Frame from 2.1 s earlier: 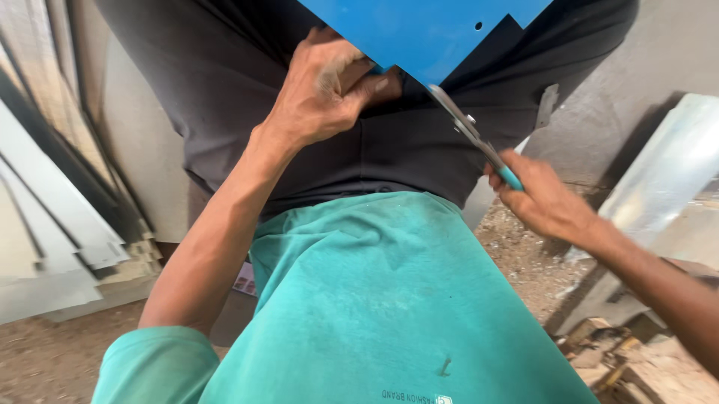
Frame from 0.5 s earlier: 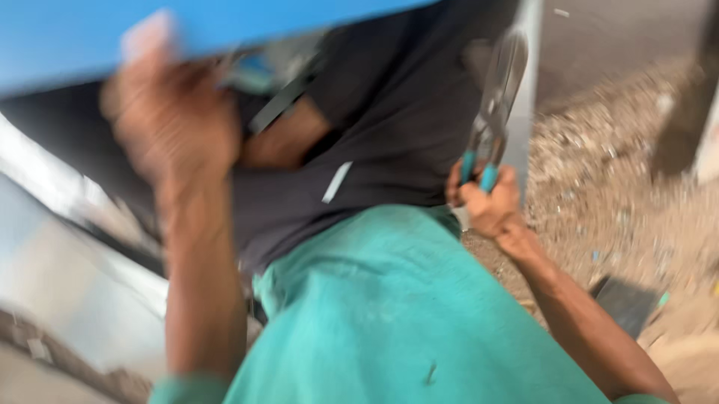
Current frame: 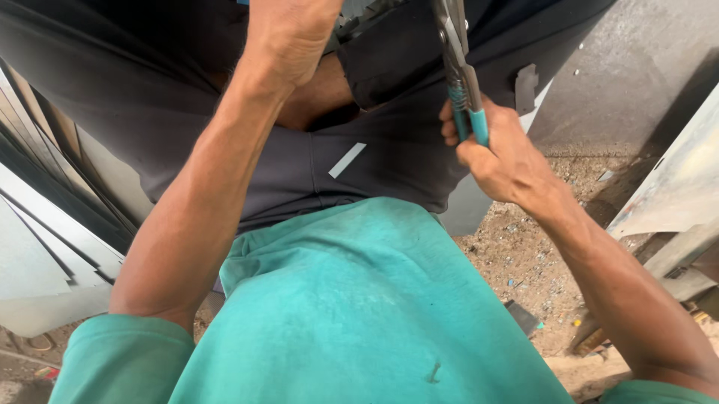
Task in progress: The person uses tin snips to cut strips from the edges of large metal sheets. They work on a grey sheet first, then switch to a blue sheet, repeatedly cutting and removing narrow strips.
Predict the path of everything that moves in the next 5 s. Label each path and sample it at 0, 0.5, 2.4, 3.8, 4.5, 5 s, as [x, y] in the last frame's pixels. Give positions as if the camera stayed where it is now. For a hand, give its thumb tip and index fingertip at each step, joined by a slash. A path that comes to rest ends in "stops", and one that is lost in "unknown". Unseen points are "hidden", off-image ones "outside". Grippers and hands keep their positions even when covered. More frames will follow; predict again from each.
tin snips with teal handles: [461, 67] [473, 63] [542, 101] [665, 58] [415, 49] [374, 16]
right hand: [472, 151]/[453, 124] [469, 147]/[455, 124] [541, 102]/[530, 95] [595, 105]/[580, 89] [461, 129]/[447, 117] [472, 94]/[446, 78]

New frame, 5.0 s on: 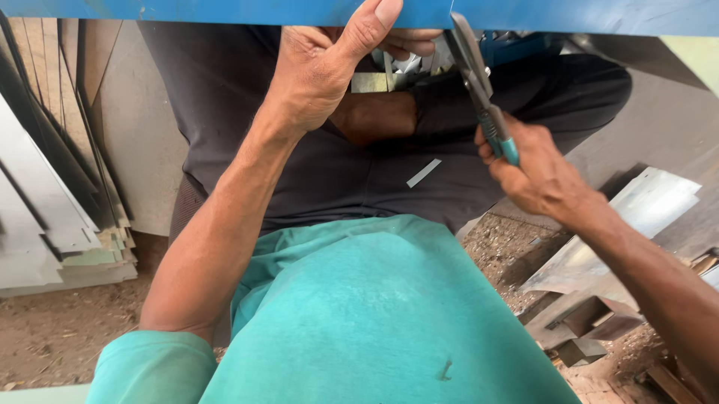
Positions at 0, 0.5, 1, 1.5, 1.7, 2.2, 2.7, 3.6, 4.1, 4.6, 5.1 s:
large blue metal sheet: [337, 11] [279, 21] [264, 11] outside [256, 10] outside outside [407, 11] [421, 49] [459, 33] [442, 44]
tin snips with teal handles: [481, 92] [480, 134] [460, 132] [462, 217] [448, 237] stops
small notched brown metal template: [546, 169] [546, 169] [546, 169] [546, 169] [546, 169] [546, 169] [546, 169] hidden hidden hidden [645, 107]
left hand: [380, 19]/[409, 26] [467, 58]/[472, 37] [463, 63]/[469, 61] [489, 51]/[473, 55] [489, 77]/[483, 56] outside outside [465, 92]/[428, 131] [467, 89]/[464, 78] [498, 90]/[489, 90] [494, 93]/[462, 121]
right hand: [505, 164]/[484, 145] [398, 210]/[392, 163] [387, 187]/[389, 182] [466, 260]/[474, 237] [459, 263]/[464, 248] [550, 85]/[559, 59] [465, 136]/[457, 163] [565, 149]/[593, 127] [588, 107]/[587, 100] [577, 130]/[560, 126] [642, 158]/[614, 140]

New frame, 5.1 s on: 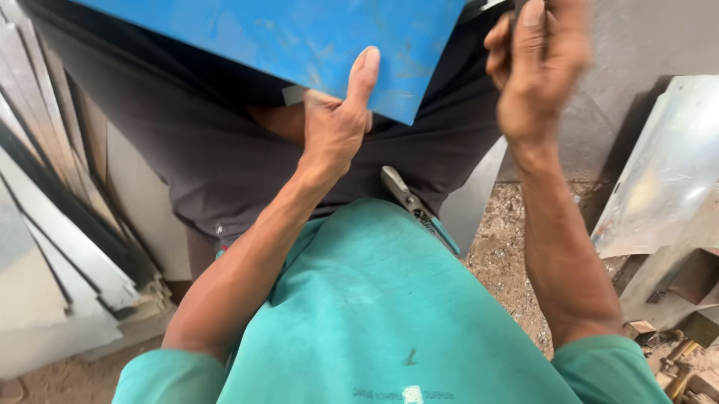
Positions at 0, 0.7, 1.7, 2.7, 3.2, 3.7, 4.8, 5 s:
large blue metal sheet: [315, 43] [303, 46] outside [303, 5] [330, 16] [247, 20] [265, 12] outside
tin snips with teal handles: [417, 208] [417, 208] [444, 220] [446, 131] [454, 137] [358, 124] [298, 92] [272, 88]
small notched brown metal template: [519, 22] hidden [425, 101] stops
left hand: [373, 63]/[369, 97] [367, 55]/[371, 69] [452, 30]/[455, 27] [448, 52]/[453, 40] [487, 28]/[492, 34] [165, 58]/[173, 62] [225, 91]/[232, 109] [229, 102]/[236, 114]
right hand: [534, 67]/[507, 62] [494, 28]/[468, 30] [446, 247]/[450, 226] [427, 199]/[412, 167] [427, 214]/[419, 203] [408, 181]/[386, 166] [349, 139]/[342, 138] [334, 143]/[317, 132]

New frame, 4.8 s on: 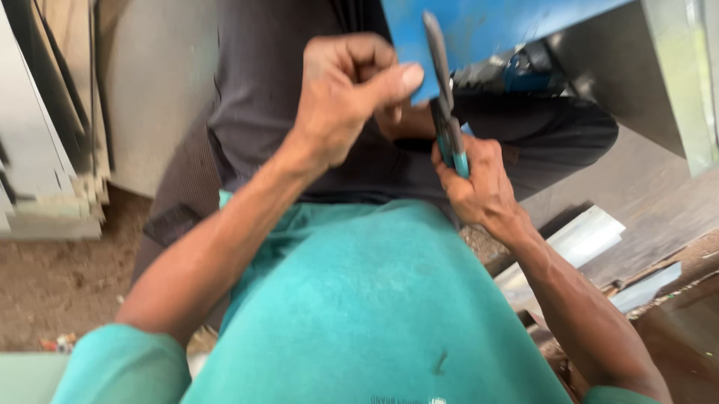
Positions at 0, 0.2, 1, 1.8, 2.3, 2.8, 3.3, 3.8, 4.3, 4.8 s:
large blue metal sheet: [494, 27] [500, 12] [505, 9] outside outside [457, 32] [509, 66] [499, 63] [436, 39] [442, 74]
tin snips with teal handles: [445, 103] [441, 84] [482, 176] [429, 53] [414, 26] [506, 161] [487, 184] [500, 174] [468, 149] [444, 145]
rectangular blue-grey metal offcut: [413, 62] [409, 48] [383, 15] hidden hidden hidden hidden hidden hidden hidden
left hand: [413, 72]/[400, 89] [408, 84]/[398, 95] [372, 14]/outside outside/[266, 11] outside/[274, 7] [486, 100]/[477, 94] [515, 139]/[508, 133] [523, 139]/[515, 133] [438, 91]/[435, 85] [405, 98]/[412, 75]
right hand: [446, 164]/[436, 157] [444, 166]/[430, 145] [474, 209]/[466, 202] [498, 138]/[457, 101] [494, 87]/[474, 82] [432, 218]/[422, 184] [417, 223]/[419, 177] [424, 202]/[426, 180] [432, 193]/[425, 186] [440, 182]/[428, 170]

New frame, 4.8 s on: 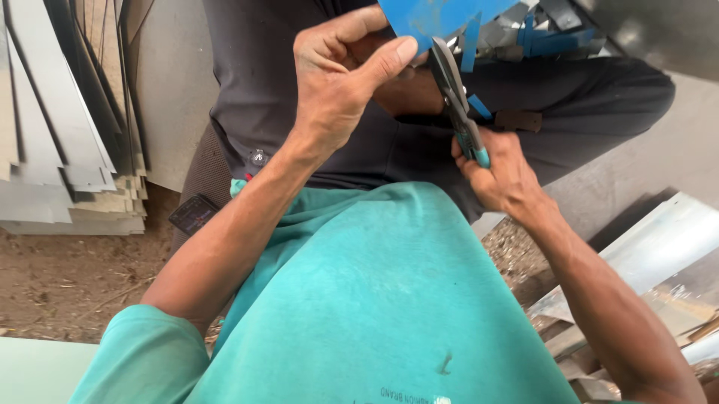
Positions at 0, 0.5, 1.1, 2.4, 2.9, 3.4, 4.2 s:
large blue metal sheet: [444, 17] outside outside outside outside outside outside
tin snips with teal handles: [458, 103] [462, 185] [485, 223] stops
left hand: [404, 50]/[411, 25] [453, 36]/[426, 15] outside [662, 299]/[660, 267] unknown
right hand: [471, 164]/[458, 152] [462, 234]/[465, 237] [489, 71]/[497, 55] [422, 155]/[429, 144] [525, 70]/[518, 58] [562, 222]/[568, 213] [694, 189]/[707, 195]

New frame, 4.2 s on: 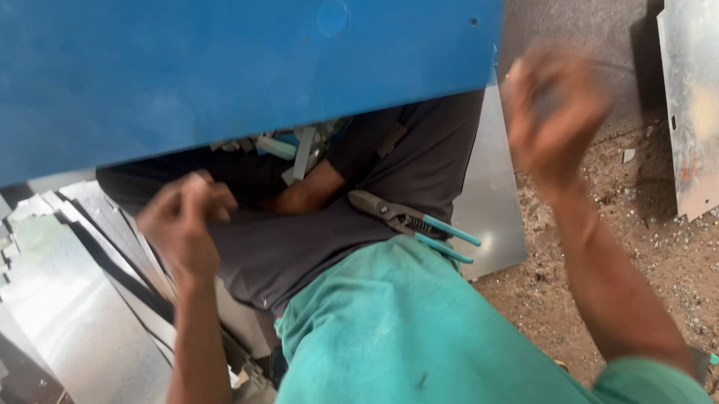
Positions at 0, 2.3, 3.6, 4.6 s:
large blue metal sheet: [247, 67] [251, 138] [279, 183] [290, 136]
tin snips with teal handles: [409, 222] [409, 222] [400, 171] [436, 187]
left hand: [198, 166]/[205, 169] [364, 115]/[415, 71] [297, 232]/[298, 220] [372, 132]/[376, 135]
right hand: [504, 70]/[515, 64] [447, 93]/[460, 83] [454, 220]/[422, 203] [429, 259]/[404, 225]

